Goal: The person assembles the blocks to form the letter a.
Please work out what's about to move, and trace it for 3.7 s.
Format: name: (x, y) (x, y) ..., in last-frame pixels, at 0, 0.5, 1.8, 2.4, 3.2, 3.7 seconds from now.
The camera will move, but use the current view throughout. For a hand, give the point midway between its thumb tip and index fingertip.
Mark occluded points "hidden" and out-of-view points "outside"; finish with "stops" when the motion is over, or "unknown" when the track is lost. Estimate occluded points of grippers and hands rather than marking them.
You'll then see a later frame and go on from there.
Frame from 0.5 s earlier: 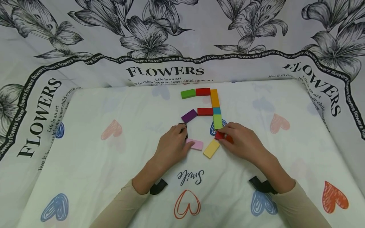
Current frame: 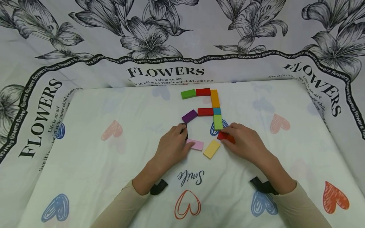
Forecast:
right hand: (218, 138) (224, 139) (216, 142) (210, 150) (211, 150) (212, 145)

